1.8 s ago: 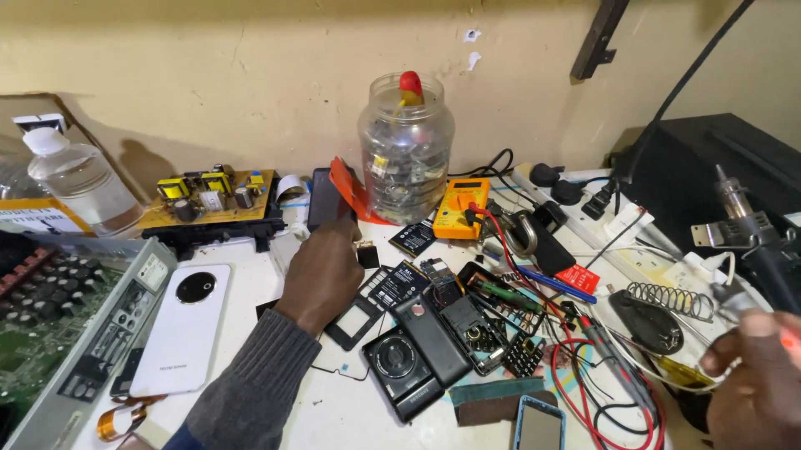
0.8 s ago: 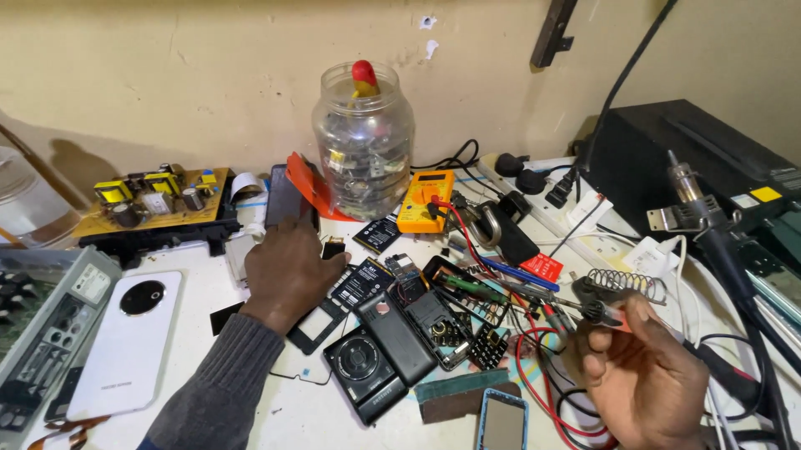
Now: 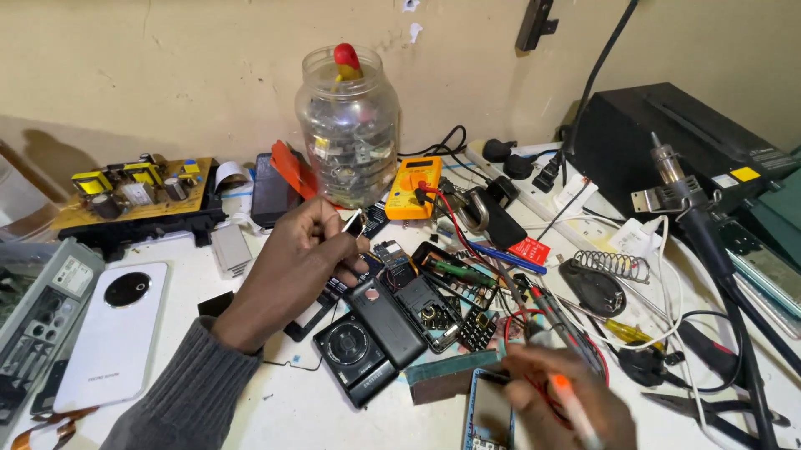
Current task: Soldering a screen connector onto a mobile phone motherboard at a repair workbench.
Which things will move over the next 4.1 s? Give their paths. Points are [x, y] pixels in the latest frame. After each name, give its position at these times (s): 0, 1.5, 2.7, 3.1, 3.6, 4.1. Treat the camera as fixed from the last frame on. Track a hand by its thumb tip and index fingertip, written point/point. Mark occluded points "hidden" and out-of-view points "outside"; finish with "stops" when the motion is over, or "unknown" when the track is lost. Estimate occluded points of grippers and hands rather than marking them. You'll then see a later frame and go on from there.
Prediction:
soldering iron with translucent handle: [559, 385] [556, 281] [555, 280] [542, 290] [496, 320] [504, 317]
small LCD screen with flex connector: [354, 225] [323, 306] [314, 310] stops
blue phone body with motherboard: [489, 415] [519, 291] [513, 289] [499, 299] [467, 330] [447, 333]
plain black phone back cover: [387, 323] [387, 323] [358, 302] [367, 270] [351, 258] [359, 274]
black phone cover with round camera ring: [354, 359] [320, 381] [290, 372] stops
black disassembled phone chassis: [428, 312] [428, 312] [421, 259] stops
black phone keypad: [476, 330] [476, 330] [476, 299] hidden hidden hidden
left hand: [364, 238]/[333, 242] [337, 326]/[321, 317] [445, 322]/[439, 329] [418, 310]/[452, 305] [359, 323]/[383, 313] [462, 411]/[427, 385]
right hand: [505, 388]/[514, 350] [503, 303]/[517, 259] [500, 303]/[519, 255] [487, 316]/[502, 265] [465, 347]/[457, 298] [479, 321]/[459, 299]

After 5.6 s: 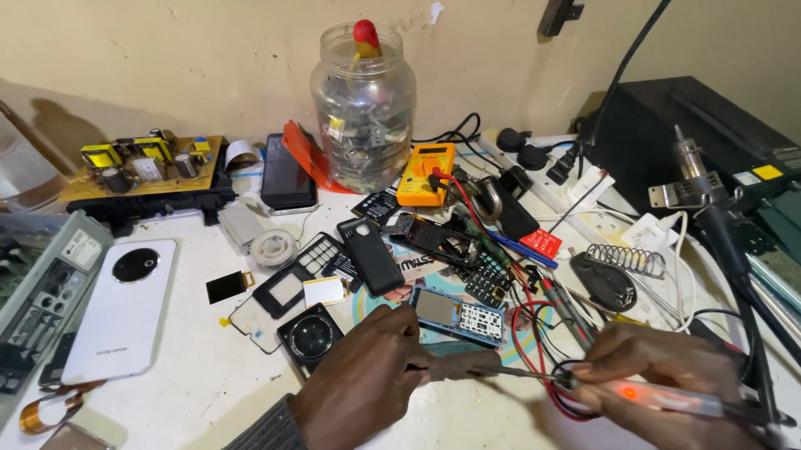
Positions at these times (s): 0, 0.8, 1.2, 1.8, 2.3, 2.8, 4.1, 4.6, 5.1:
soldering iron with translucent handle: [630, 392] [568, 206] [540, 267] [514, 275] [514, 276] [564, 275] [583, 288] [621, 262] [641, 217]
small LCD screen with flex connector: [324, 290] [324, 290] [324, 290] [324, 290] [323, 281] [469, 316] [478, 304] [436, 255] [235, 268]
left hand: [429, 377]/[438, 364] [325, 260]/[334, 233] [291, 265]/[290, 224] [274, 252]/[280, 230] [331, 288]/[319, 289] [468, 321]/[468, 292] [472, 348]/[458, 301] [424, 265]/[423, 279] [243, 286]/[252, 257]
right hand: [573, 396]/[580, 380] [580, 198]/[572, 193] [515, 252]/[487, 273] [485, 275]/[464, 270] [484, 276]/[464, 270] [511, 313]/[510, 249] [520, 322]/[526, 273] [589, 264]/[571, 239] [618, 202]/[597, 191]

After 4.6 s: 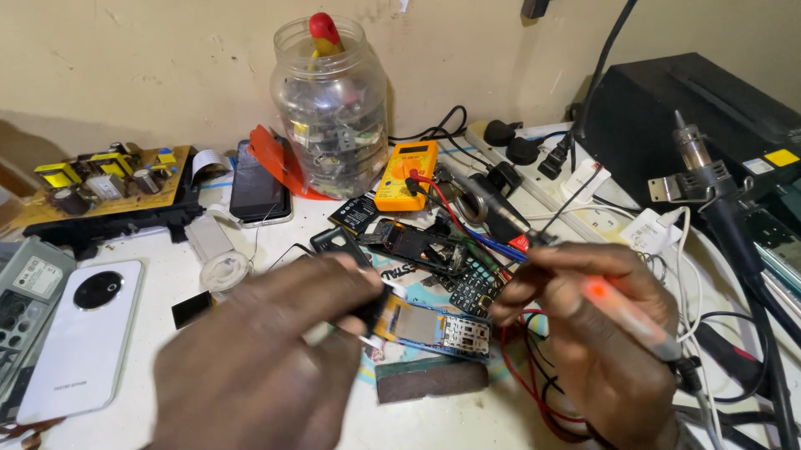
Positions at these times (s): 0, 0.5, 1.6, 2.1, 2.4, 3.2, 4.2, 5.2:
soldering iron with translucent handle: [598, 291] [628, 228] [586, 233] [566, 238] [572, 237] [590, 239] [528, 269] [548, 271]
small LCD screen with flex connector: [365, 306] [190, 299] [153, 357] stops
small LCD screen with flex connector: [192, 310] [192, 310] [192, 310] [192, 310] [192, 310] [180, 297] [434, 279] [391, 319]
left hand: [359, 314]/[361, 328] [202, 317]/[212, 284] [389, 266]/[387, 264] [386, 248]/[413, 243] [363, 243]/[371, 246] [181, 304]/[182, 301] [451, 284]/[453, 260] [293, 310]/[294, 233]
right hand: [562, 294]/[543, 263] [600, 212]/[579, 198] [557, 217]/[540, 206] [542, 221]/[526, 212] [544, 221]/[529, 212] [569, 222]/[544, 218] [469, 278]/[474, 244] [513, 263]/[507, 257]

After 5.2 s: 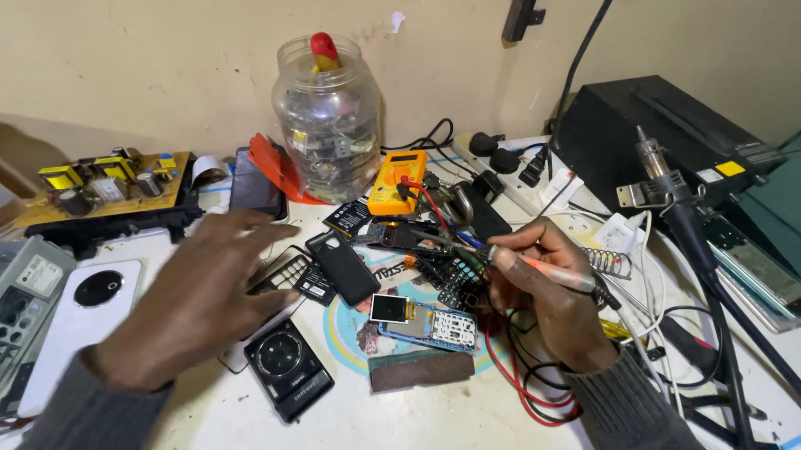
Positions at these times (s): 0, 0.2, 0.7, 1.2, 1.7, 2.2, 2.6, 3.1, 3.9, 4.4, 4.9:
soldering iron with translucent handle: [532, 264] [531, 267] [541, 250] [496, 278] [493, 270] [481, 272] [479, 272] [493, 261] [506, 258] [517, 270] [503, 260]
small LCD screen with flex connector: [389, 307] [389, 307] [389, 307] [389, 307] [389, 307] [389, 307] [389, 307] [415, 275] [437, 277] [440, 266] [411, 265]
white solder wire spool: [238, 267] [237, 268] [230, 255] [397, 335] [385, 342] [333, 295] [352, 297] [375, 301] [372, 318] [398, 348] [387, 343]
left hand: [296, 303]/[297, 231] [247, 301]/[252, 241] [262, 270]/[241, 250] [432, 289]/[427, 317] [419, 299]/[427, 314] [390, 292]/[376, 306] [373, 327]/[395, 295] [414, 298]/[416, 265] [408, 282]/[414, 283] [431, 312]/[429, 315] [418, 310]/[408, 323]
right hand: [500, 256]/[495, 252] [495, 261]/[489, 255] [503, 242]/[512, 229] [446, 294]/[456, 265] [447, 282]/[455, 252] [441, 275]/[443, 255] [443, 275]/[445, 253] [438, 285]/[460, 240] [459, 267]/[474, 236] [466, 271]/[482, 242] [460, 271]/[473, 237]

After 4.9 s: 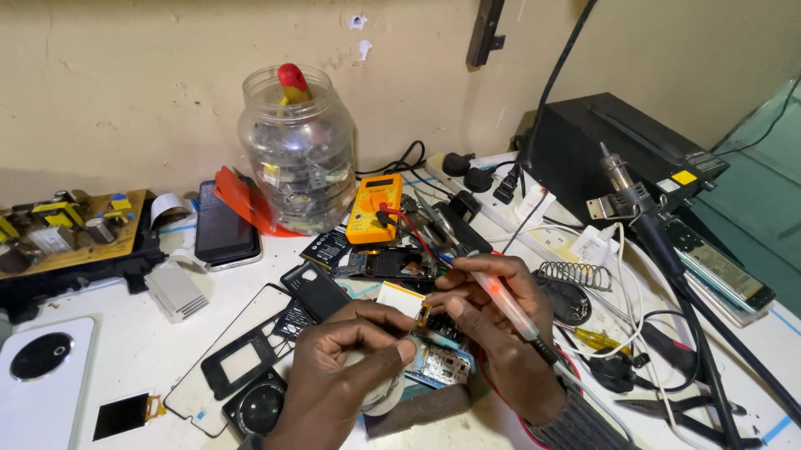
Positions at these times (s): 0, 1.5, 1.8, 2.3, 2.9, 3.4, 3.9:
soldering iron with translucent handle: [493, 288] [514, 290] [516, 287] [510, 289] stops
small LCD screen with flex connector: [400, 301] [367, 280] [371, 274] stops
white solder wire spool: [382, 387] [357, 366] stops
left hand: [411, 347]/[401, 362] [381, 328]/[375, 344] [386, 321]/[379, 336] [388, 323]/[382, 337] stops
right hand: [451, 302]/[460, 266] [510, 279]/[506, 284] [512, 277]/[512, 281] stops

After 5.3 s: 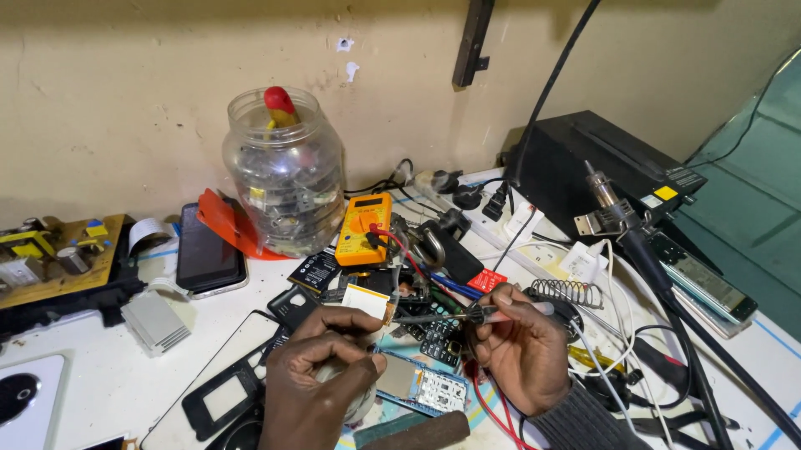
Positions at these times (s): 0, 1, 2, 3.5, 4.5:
soldering iron with translucent handle: [499, 314] [499, 314] [579, 270] [552, 333] [552, 340]
small LCD screen with flex connector: [365, 302] [365, 303] [343, 300] [352, 337] [375, 354]
white solder wire spool: [354, 400] [353, 399] [341, 384] hidden hidden
left hand: [381, 355]/[375, 367] [379, 355]/[372, 367] [354, 337]/[350, 358] [371, 325]/[376, 306] [381, 336]/[384, 315]
right hand: [500, 301]/[498, 303] [498, 302]/[498, 305] [584, 265]/[578, 259] [538, 347]/[526, 316] [538, 356]/[531, 329]

